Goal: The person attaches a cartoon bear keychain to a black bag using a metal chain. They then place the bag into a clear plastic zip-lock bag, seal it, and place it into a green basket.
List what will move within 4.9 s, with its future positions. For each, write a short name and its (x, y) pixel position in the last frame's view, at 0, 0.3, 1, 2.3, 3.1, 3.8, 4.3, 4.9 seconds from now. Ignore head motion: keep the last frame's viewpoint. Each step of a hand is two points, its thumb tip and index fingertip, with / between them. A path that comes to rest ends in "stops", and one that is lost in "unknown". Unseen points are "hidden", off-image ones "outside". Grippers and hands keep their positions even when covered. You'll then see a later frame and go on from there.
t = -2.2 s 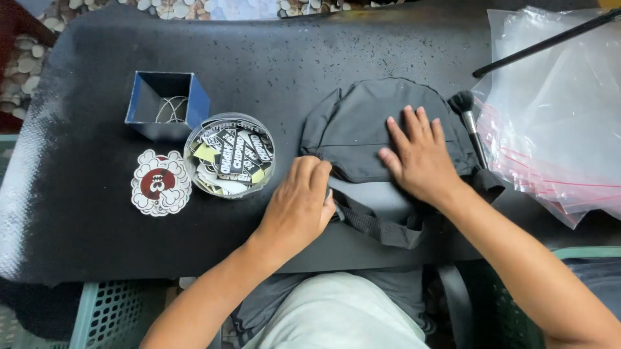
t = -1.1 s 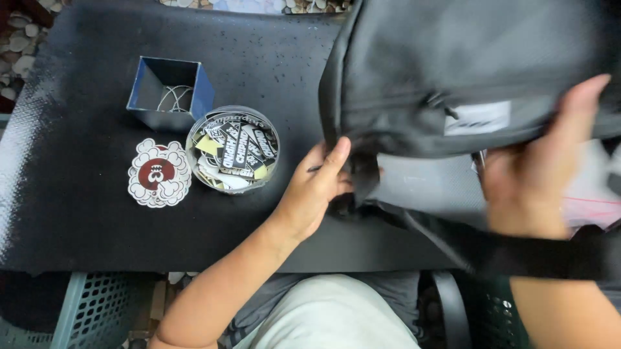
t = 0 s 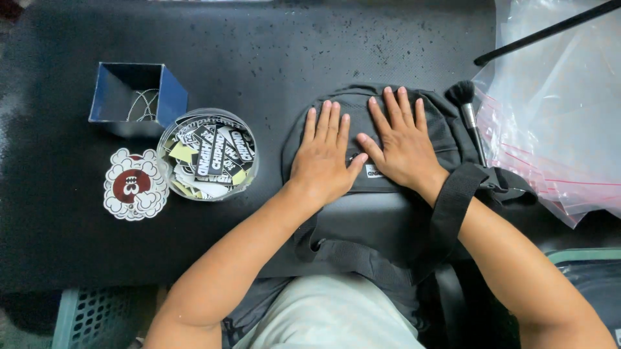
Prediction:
black zippered bag: (378, 141) (378, 142) (374, 149) (379, 160) (381, 160) (380, 165) (378, 156) (380, 153)
left hand: (368, 158)/(346, 117) (375, 182)/(360, 132) (411, 221)/(425, 176) (415, 276)/(415, 177) (278, 127)/(322, 151) (410, 176)/(410, 137) (420, 210)/(420, 161) (366, 183)/(354, 177)
right hand: (357, 138)/(370, 102) (399, 147)/(401, 127) (401, 246)/(408, 239) (609, 146)/(620, 114) (509, 208)/(488, 178) (409, 246)/(414, 194) (440, 183)/(419, 180) (438, 240)/(410, 202)

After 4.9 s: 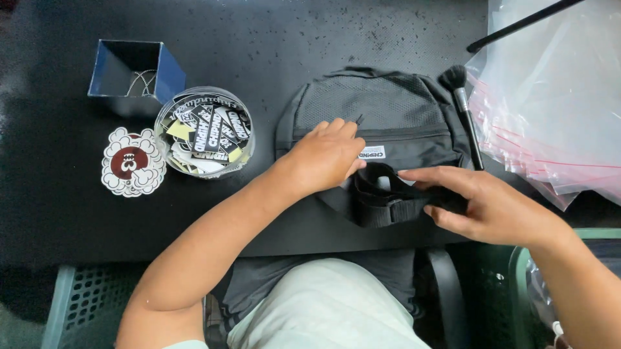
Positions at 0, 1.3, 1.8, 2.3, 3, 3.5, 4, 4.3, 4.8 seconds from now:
black zippered bag: (374, 131) (380, 116) (380, 113) (371, 126) (360, 130) (362, 129) (365, 128) (364, 126) (360, 127)
left hand: (361, 164)/(349, 158) (376, 140)/(376, 146) (332, 164)/(323, 133) (307, 145)/(307, 154) (301, 145)/(300, 152) (308, 175)/(301, 173) (315, 172)/(296, 170) (305, 195)/(289, 185) (306, 185)/(296, 172)
right hand: (429, 212)/(402, 175) (378, 152)/(381, 147) (369, 173)/(378, 165) (387, 185)/(400, 173) (383, 199)/(377, 180) (411, 180)/(447, 148) (437, 173)/(440, 154) (413, 201)/(440, 172) (419, 186)/(424, 170)

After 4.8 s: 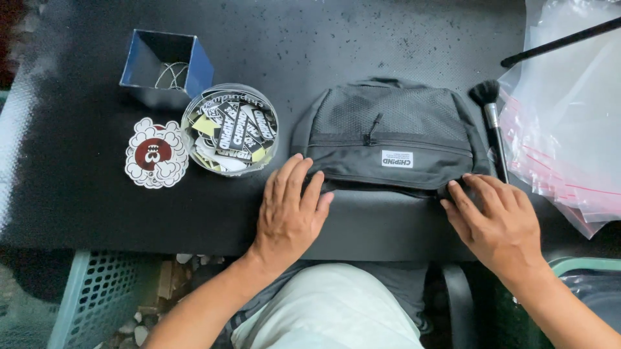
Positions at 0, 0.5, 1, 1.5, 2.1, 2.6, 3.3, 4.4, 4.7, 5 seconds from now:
left hand: (329, 190)/(321, 177) (369, 184)/(356, 147) (382, 183)/(368, 138) (397, 148)/(381, 100) (374, 187)/(356, 136) (308, 193)/(302, 197) (189, 171)/(114, 143) (111, 83)/(110, 75) (110, 74)/(116, 75) (113, 74)/(123, 80)
right hand: (444, 200)/(452, 185) (428, 185)/(435, 146) (399, 176)/(405, 132) (389, 137)/(408, 97) (390, 134)/(407, 98) (365, 122)/(371, 115) (189, 55)/(179, 54) (161, 40)/(148, 14) (171, 58)/(173, 67) (172, 63)/(185, 79)

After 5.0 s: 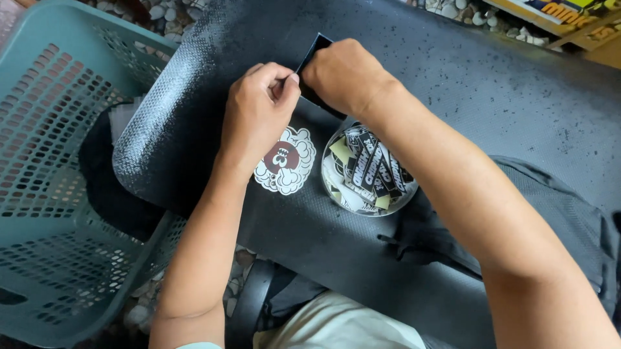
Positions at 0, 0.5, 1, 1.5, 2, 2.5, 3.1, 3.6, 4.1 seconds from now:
cartoon skull-and-bones keychain tag: (282, 158) (282, 158) (283, 157) (277, 156) (399, 229) (509, 233) (488, 219) stops
thin metal ball chain: hidden (313, 45) (373, 53) (451, 128) (542, 205) (507, 232) (509, 243) (485, 241) (486, 242)
left hand: (291, 80)/(294, 86) (272, 92)/(276, 95) (290, 167)/(272, 131) (267, 137)/(257, 132) (393, 210)/(390, 187) (483, 242)/(473, 236) (476, 224)/(463, 224) stops
right hand: (326, 71)/(328, 89) (323, 67)/(330, 63) (375, 76)/(387, 77) (449, 147)/(458, 149) (544, 222)/(539, 225) (508, 244)/(505, 241) (514, 254)/(520, 253) (495, 250)/(494, 246) (496, 244)/(509, 248)

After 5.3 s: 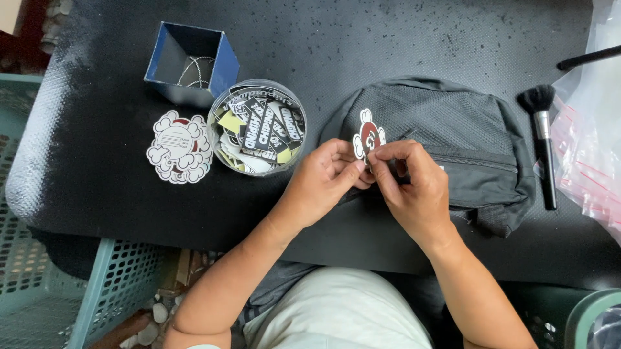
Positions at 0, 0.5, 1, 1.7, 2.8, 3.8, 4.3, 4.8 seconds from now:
cartoon skull-and-bones keychain tag: (369, 139) (363, 143) (362, 146) (364, 145) (357, 150) stops
thin metal ball chain: (367, 161) (367, 164) (363, 165) (355, 174) (341, 179) (337, 181) (333, 182) (332, 183)
left hand: (362, 165)/(363, 154) (363, 161)/(362, 158) (353, 168)/(347, 167) (342, 181)/(339, 186) (321, 194)/(323, 183) (325, 182)/(325, 185) stops
right hand: (374, 153)/(381, 156) (361, 175)/(370, 157) (384, 164)/(375, 157) (378, 170)/(372, 173) (351, 179)/(351, 183) (346, 181)/(348, 185) (347, 181)/(343, 184) (334, 192)/(334, 175)

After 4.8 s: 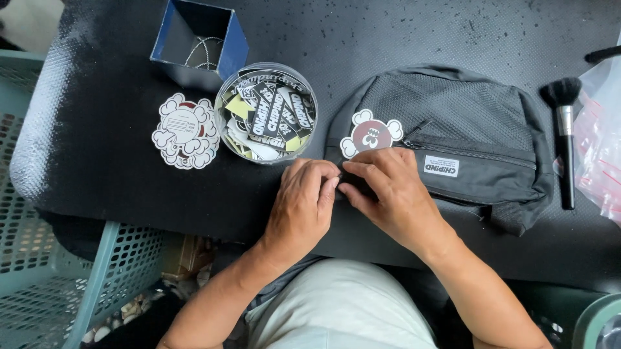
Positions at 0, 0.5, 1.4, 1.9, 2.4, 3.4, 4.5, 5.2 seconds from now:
left hand: (335, 177)/(334, 179) (337, 178)/(336, 181) (335, 177)/(334, 177) (337, 179)/(337, 180) (339, 182)/(338, 184) (342, 181)/(339, 185) (331, 184)/(340, 176) (337, 175)/(338, 163)
right hand: (346, 184)/(347, 166) (341, 176)/(348, 168) (353, 175)/(369, 186) (351, 175)/(371, 195) (350, 176)/(371, 195) (350, 177)/(369, 193) (348, 181)/(368, 195) (358, 181)/(365, 178)

